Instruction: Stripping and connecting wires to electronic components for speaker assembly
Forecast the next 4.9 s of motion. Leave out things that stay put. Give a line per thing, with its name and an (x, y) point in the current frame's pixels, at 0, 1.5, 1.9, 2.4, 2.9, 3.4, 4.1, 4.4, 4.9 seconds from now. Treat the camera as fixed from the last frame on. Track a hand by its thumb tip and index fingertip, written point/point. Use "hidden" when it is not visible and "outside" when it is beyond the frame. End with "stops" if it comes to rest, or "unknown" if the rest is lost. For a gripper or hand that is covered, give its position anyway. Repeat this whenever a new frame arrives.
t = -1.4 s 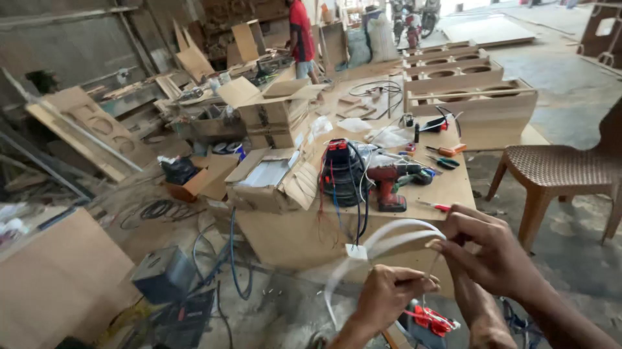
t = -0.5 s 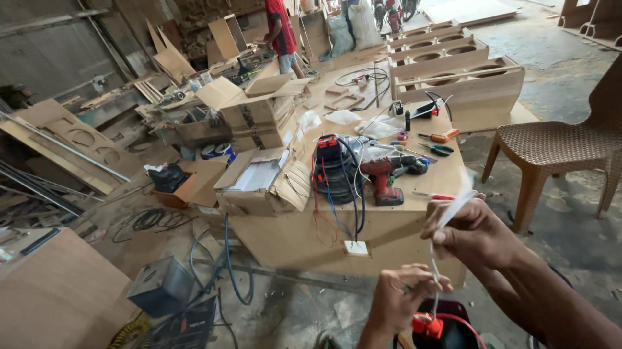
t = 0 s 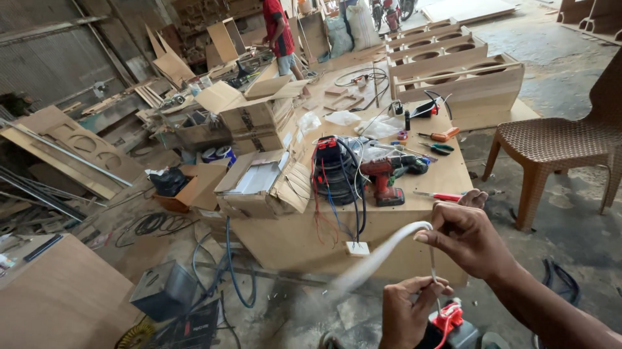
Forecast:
black terminal plate with red connectors: (449, 325) (455, 333) outside (459, 338) (438, 336) outside outside (431, 334) outside
pair of white wires: (413, 229) (420, 229) (453, 230) (406, 226) (416, 221) (404, 251) (435, 239) (406, 242) (401, 229)
left hand: (440, 287)/(447, 287) (430, 306)/(434, 306) (431, 314)/(433, 312) (434, 313)/(440, 316) (427, 317)/(430, 317) (424, 316)/(430, 313) (423, 322)/(432, 327) (420, 313)/(422, 310) (413, 308)/(419, 309)
right hand: (420, 239)/(437, 244) (424, 253)/(410, 254) (417, 270)/(428, 271) (406, 246)/(419, 261) (421, 263)/(426, 265) (402, 256)/(429, 262) (405, 262)/(403, 266) (417, 254)/(421, 255) (397, 244)/(403, 254)

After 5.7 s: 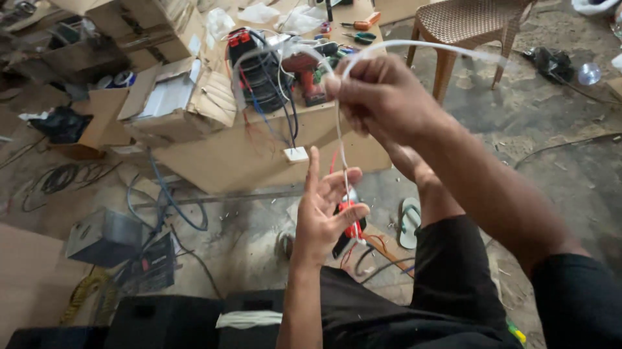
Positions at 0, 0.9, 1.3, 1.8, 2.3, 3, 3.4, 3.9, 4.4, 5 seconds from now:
black terminal plate with red connectors: (350, 226) (425, 306) (419, 302) (432, 322) (424, 342) (417, 327) (411, 323) (412, 322) (415, 317) (410, 300)
pair of white wires: (340, 74) (451, 138) (570, 232) (583, 240) (500, 305) (475, 289) (475, 293) (483, 299) (504, 272) (455, 283)
left hand: (366, 213)/(313, 150) (438, 262)/(443, 263) (506, 310)/(494, 307) (424, 279)/(420, 262) (418, 280)/(421, 276) (388, 284)/(393, 283) (378, 282)/(383, 282) (374, 284)/(379, 282) (374, 281)/(380, 281) (383, 262)/(387, 264)
right hand: (330, 86)/(335, 101) (442, 156)/(441, 165) (571, 244)/(555, 244) (581, 240)/(568, 243) (521, 297)/(505, 314) (474, 307)/(477, 301) (478, 309)/(476, 299) (482, 306)/(481, 301) (481, 299)/(477, 285) (456, 294)/(457, 285)

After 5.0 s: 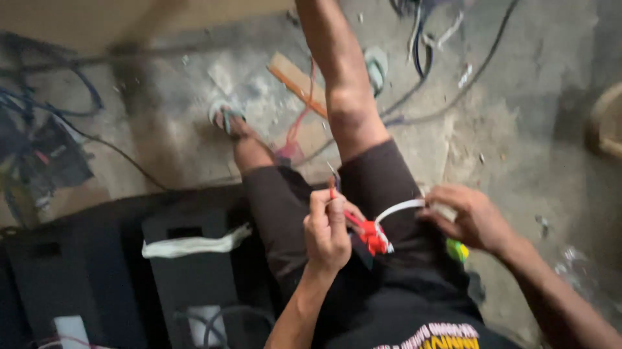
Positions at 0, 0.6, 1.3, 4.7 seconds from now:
black terminal plate with red connectors: (369, 239) (350, 234) outside hidden
pair of white wires: (428, 205) (408, 171) (340, 173) (199, 247)
left hand: (338, 201)/(343, 202) (304, 180)/(316, 181) (242, 271)/(253, 278) unknown
right hand: (426, 218)/(430, 209) (412, 252)/(408, 236) (435, 243)/(429, 211) (295, 90)/(292, 100)

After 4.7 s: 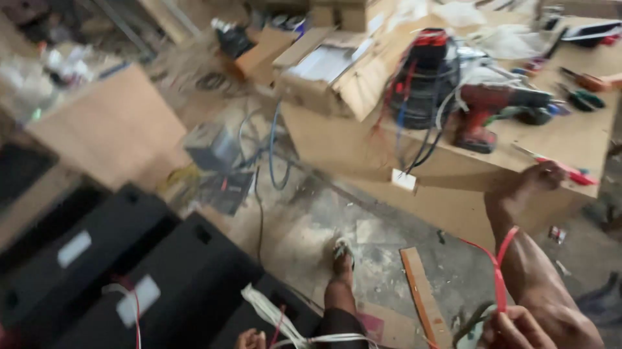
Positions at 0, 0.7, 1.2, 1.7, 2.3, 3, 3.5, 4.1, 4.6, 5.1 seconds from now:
pair of red wires: (499, 276) (490, 317) (505, 307) outside outside outside outside outside outside outside
right hand: (515, 311)/(505, 315) outside outside/(488, 342) outside/(443, 348) outside outside outside outside outside outside

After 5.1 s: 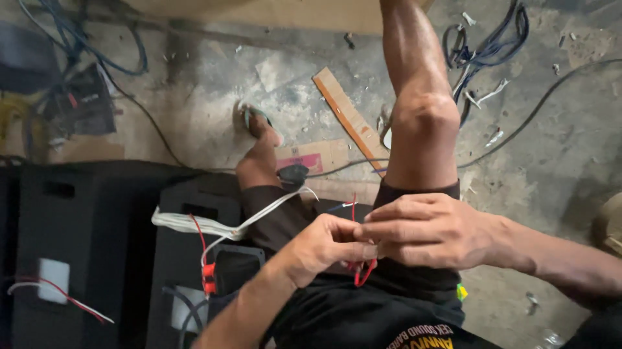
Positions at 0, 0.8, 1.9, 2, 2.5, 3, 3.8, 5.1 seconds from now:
black terminal plate with red connectors: (229, 272) (229, 272) (229, 272) (229, 272) (229, 272) (229, 272) (229, 272) (209, 262)
pair of white wires: (275, 204) (275, 204) (275, 204) (275, 204) (275, 204) (275, 204) (275, 204) (245, 194)
pair of red wires: (362, 271) (353, 285) (363, 207) (353, 203) (334, 227) (331, 227) (320, 233) hidden
left hand: (373, 253)/(366, 257) (377, 266)/(371, 276) (391, 208)/(394, 210) (390, 212)/(389, 210) (352, 225)/(344, 221) (344, 228)/(335, 223) (336, 221)/(331, 225) unknown
right hand: (387, 254)/(383, 249) (379, 261)/(383, 261) (405, 209)/(420, 221) (400, 209)/(410, 220) (378, 223)/(376, 198) (358, 227)/(356, 206) (337, 214)/(335, 215) (165, 250)/(170, 246)

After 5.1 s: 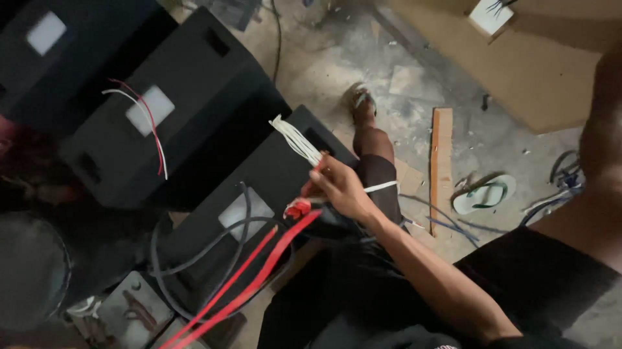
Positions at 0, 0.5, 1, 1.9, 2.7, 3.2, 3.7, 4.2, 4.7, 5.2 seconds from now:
black terminal plate with red connectors: (311, 213) (487, 244) outside (519, 291) (512, 289) (515, 300) (513, 301) (512, 302) (512, 306) (512, 309)
pair of white wires: (381, 186) (463, 223) (576, 272) (557, 253) (546, 255) (541, 258) (537, 259) (534, 258) (534, 261) (532, 263)
pair of red wires: hidden hidden (419, 271) (548, 305) (559, 297) stops
right hand: (306, 178)/(307, 179) (587, 267)/(591, 279) outside (600, 297)/(585, 284) (587, 291)/(595, 288) (588, 297)/(593, 292) (589, 296)/(593, 295) (581, 296)/(585, 291) (581, 299)/(583, 295) (586, 304)/(589, 300)

